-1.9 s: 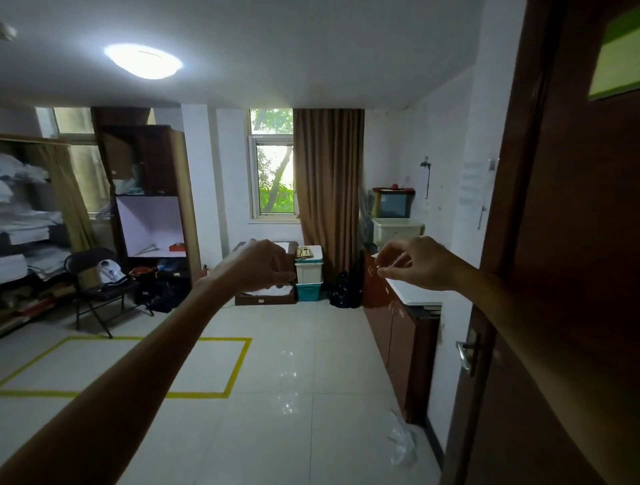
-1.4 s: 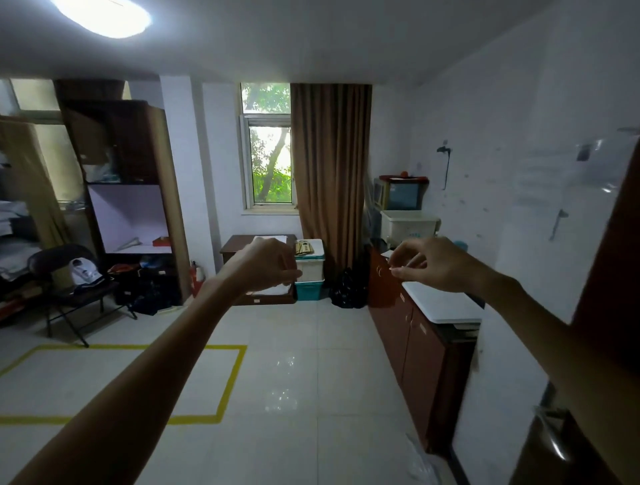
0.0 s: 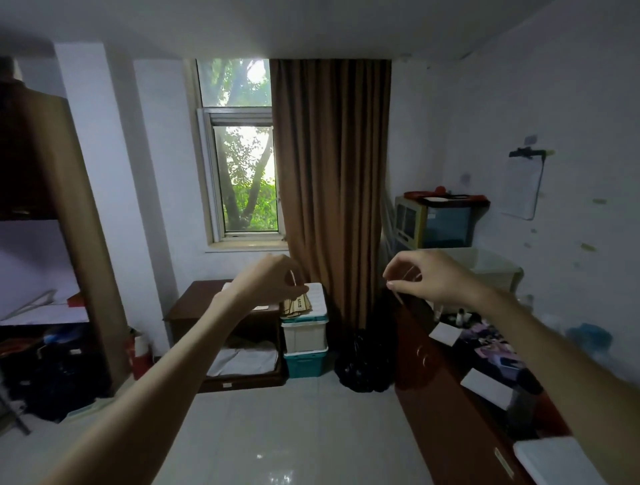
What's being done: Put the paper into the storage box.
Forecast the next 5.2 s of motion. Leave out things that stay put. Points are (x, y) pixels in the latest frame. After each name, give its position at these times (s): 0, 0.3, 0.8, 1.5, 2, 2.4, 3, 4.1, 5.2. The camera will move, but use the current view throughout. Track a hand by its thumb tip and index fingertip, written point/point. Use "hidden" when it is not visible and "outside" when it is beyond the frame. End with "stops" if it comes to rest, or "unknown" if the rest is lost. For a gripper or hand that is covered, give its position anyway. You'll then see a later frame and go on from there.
white paper pad: (445, 334) (445, 334) (445, 334) (445, 334) (445, 334) (445, 334) (445, 334) (448, 333) (468, 313)
white paper pad: (487, 388) (487, 388) (487, 388) (487, 388) (487, 388) (487, 388) (487, 388) (489, 388) (493, 306)
left hand: (304, 287)/(299, 287) (325, 257)/(322, 257) (334, 229)/(330, 229) (331, 213)/(329, 213) (384, 230)/(381, 230) (429, 262)/(427, 262) (438, 315)/(435, 313) (438, 328)/(438, 333) (454, 301)/(466, 300)
right hand: (386, 285)/(384, 278) (384, 251)/(382, 246) (371, 222)/(370, 219) (355, 208)/(355, 206) (408, 230)/(409, 229) (453, 265)/(453, 265) (465, 334)/(466, 338) (465, 367)/(462, 373) (484, 294)/(486, 294)

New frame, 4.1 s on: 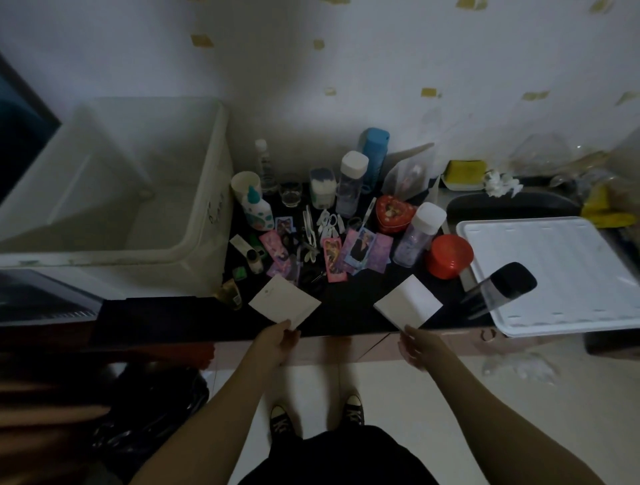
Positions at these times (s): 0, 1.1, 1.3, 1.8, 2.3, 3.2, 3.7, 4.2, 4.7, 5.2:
white paper pad: (284, 302) (322, 265) (319, 275) (328, 279) (339, 278) (324, 226) (309, 234) (305, 250) (317, 244) (321, 230)
white paper pad: (408, 304) (353, 222) (356, 243) (369, 261) (352, 269) (333, 221) (356, 189) (342, 239) (329, 245) (322, 229)
left hand: (291, 325)/(294, 326) (311, 282)/(313, 255) (307, 266)/(315, 248) (307, 240)/(342, 250) (338, 272)/(341, 246) (338, 233)/(309, 175) (295, 241)/(289, 218) (291, 225)/(295, 223) (295, 227)/(302, 223) (288, 225)/(268, 214)
right hand: (402, 329)/(401, 335) (393, 234)/(380, 227) (400, 222)/(383, 219) (370, 204)/(353, 200) (351, 219)/(356, 206) (355, 231)/(346, 233) (391, 174)/(384, 171) (318, 186)/(319, 178) (310, 197)/(325, 177) (342, 222)/(342, 211)

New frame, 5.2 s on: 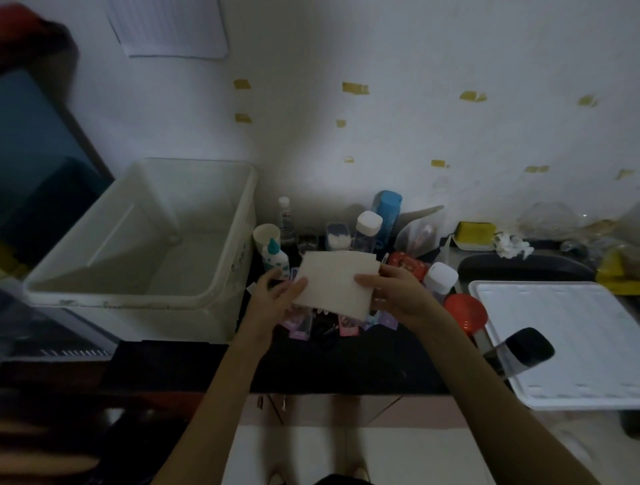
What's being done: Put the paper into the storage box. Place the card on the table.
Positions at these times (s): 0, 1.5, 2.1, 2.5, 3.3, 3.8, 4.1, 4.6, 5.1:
white paper pad: (336, 285) (321, 285) (267, 264) (226, 239) (166, 241) (183, 225) (251, 211) (314, 337) (307, 360)
white paper pad: (337, 283) (325, 283) (270, 261) (226, 237) (166, 241) (183, 225) (251, 211) (314, 337) (307, 360)
left hand: (307, 280)/(288, 267) (334, 273)/(319, 236) (249, 237)/(244, 213) (168, 211)/(191, 218) (140, 228)/(145, 222) (157, 219)/(169, 219) (206, 211)/(208, 210) (296, 362)/(311, 302) (298, 385)/(313, 335)
right hand: (357, 280)/(357, 269) (329, 288)/(312, 302) (287, 266)/(273, 273) (248, 230)/(248, 227) (186, 218)/(188, 217) (193, 204)/(196, 205) (271, 201)/(275, 200) (321, 322)/(324, 322) (326, 354)/(332, 357)

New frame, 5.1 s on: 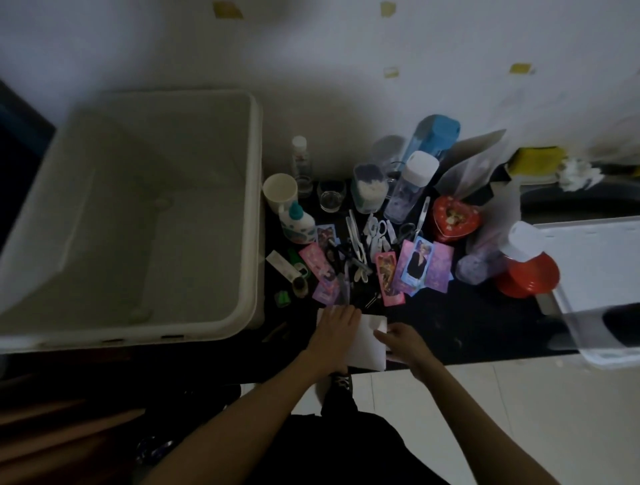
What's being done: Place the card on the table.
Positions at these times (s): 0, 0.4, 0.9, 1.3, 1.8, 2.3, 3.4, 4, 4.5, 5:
white paper pad: (353, 339) (337, 351) (348, 344) stops
white paper pad: (353, 339) (337, 351) (348, 344) stops
stack of colorful picture cards: (417, 262) (417, 262) (417, 262) (417, 262) (416, 262) (414, 268) (365, 274) (357, 281) (358, 279) (381, 290)
purple card: (439, 267) (439, 267) (439, 267) (439, 267) (439, 267) (439, 267) (421, 283) (412, 286) (430, 281) (394, 284)
left hand: (348, 371)/(358, 313) (331, 379)/(340, 322) (339, 372)/(342, 316) (351, 352)/(344, 309) (402, 285)/(390, 276) (403, 272)/(390, 266) (371, 268)/(381, 265) (360, 279)/(370, 275) (361, 272)/(362, 255) (390, 258)/(405, 272)
right hand: (374, 332)/(379, 332) (378, 321)/(379, 318) (374, 314)/(374, 306) (390, 284)/(396, 277) (405, 278)/(455, 270) (402, 286)/(430, 266) (428, 287)/(433, 258) (412, 298)/(436, 269) (452, 279)/(453, 272) (407, 268)/(405, 250)

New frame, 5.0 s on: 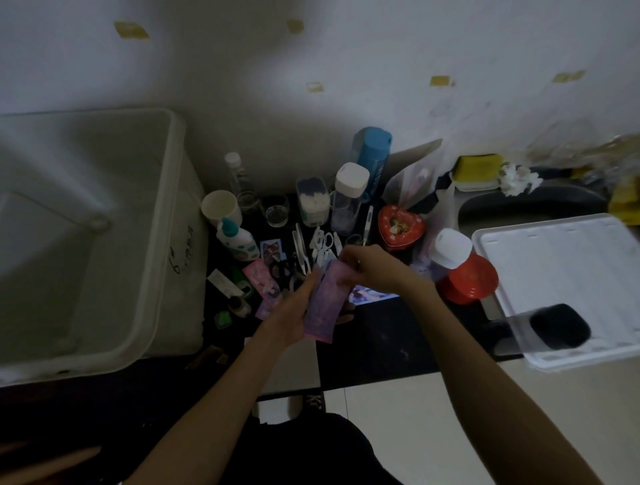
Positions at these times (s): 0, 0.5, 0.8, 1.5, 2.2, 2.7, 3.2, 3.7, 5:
stack of colorful picture cards: (320, 305) (295, 299) (294, 307) (297, 317) (265, 346) (263, 343) (260, 344) (258, 346) (265, 334)
purple card: (330, 298) (294, 306) (294, 313) hidden hidden hidden hidden hidden hidden
blue and lilac picture card: (372, 295) (365, 298) (373, 318) (315, 304) (268, 350) (265, 348) (262, 348) (260, 349) hidden
pink picture card: (261, 278) (261, 278) (261, 278) (261, 278) (261, 278) (270, 270) (282, 269) (280, 270) (268, 317)
small bunch of lilac cards: (275, 305) (275, 305) (275, 305) (275, 305) (275, 305) (275, 305) (275, 305) (275, 305) (280, 285)
left hand: (322, 272)/(341, 285) (295, 297)/(304, 292) (296, 308)/(307, 294) (298, 279)/(310, 294) (268, 323)/(278, 325) (264, 320)/(271, 321) (267, 318)/(271, 313) (265, 322)/(269, 315) (262, 304)/(276, 310)
right hand: (340, 281)/(340, 262) (370, 315)/(376, 285) (370, 331)/(385, 303) (321, 301)/(327, 305) (261, 291)/(266, 234) (268, 286)/(280, 238) (284, 278)/(291, 250) (276, 286)/(273, 236) (265, 281)/(264, 275)

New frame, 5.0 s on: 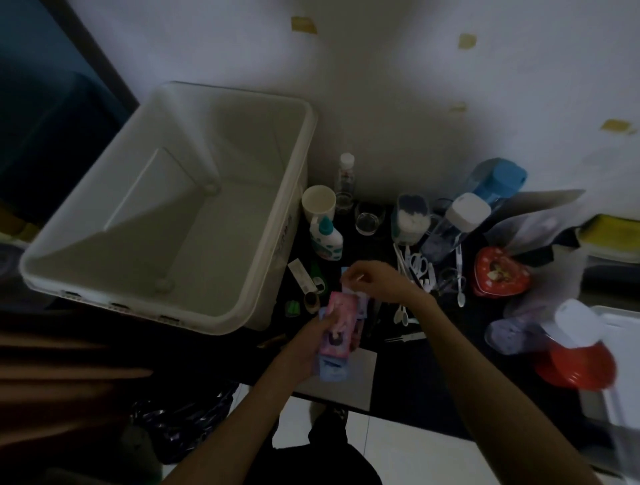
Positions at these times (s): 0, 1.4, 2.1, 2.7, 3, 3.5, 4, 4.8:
stack of colorful picture cards: (336, 342) (321, 351) (359, 327) (376, 313) (403, 324) (403, 333) (407, 361) (435, 396)
pink picture card: (339, 324) (324, 342) hidden hidden hidden hidden hidden hidden
small bunch of lilac cards: (355, 295) (349, 297) (360, 318) hidden hidden hidden hidden hidden
left hand: (339, 311)/(349, 321) (324, 334)/(328, 326) (354, 287)/(376, 302) (379, 264)/(379, 280) (414, 291)/(423, 285) (420, 313)/(416, 310) (407, 352)/(412, 347) (415, 403)/(424, 371)
right hand: (345, 288)/(345, 281) (354, 296)/(360, 276) (365, 305)/(363, 276) (401, 310)/(379, 309) (409, 324)/(387, 321) (411, 339)/(395, 339) (420, 362)/(415, 355) (429, 417)/(433, 382)

